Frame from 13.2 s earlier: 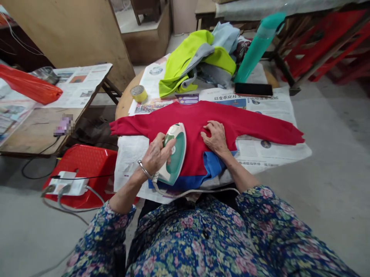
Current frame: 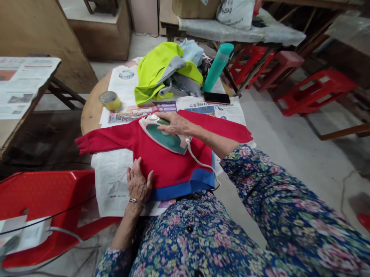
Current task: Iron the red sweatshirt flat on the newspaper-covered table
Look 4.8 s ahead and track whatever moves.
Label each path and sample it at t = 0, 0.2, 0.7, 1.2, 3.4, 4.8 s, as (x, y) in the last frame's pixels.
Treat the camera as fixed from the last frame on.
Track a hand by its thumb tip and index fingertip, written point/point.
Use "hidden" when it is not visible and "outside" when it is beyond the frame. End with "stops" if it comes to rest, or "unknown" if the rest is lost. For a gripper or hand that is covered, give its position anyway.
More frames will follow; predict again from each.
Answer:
white and teal clothes iron: (164, 133) (170, 152) (177, 183) (220, 171) hidden (182, 116)
left hand: (150, 170)/(140, 159) (139, 169)/(122, 156) (128, 162)/(115, 153) (150, 169)/(128, 153) (201, 156)/(202, 148) (193, 152)/(194, 144)
right hand: (156, 130)/(148, 122) (164, 152)/(150, 140) (181, 193)/(163, 179) (221, 167)/(214, 147) unknown

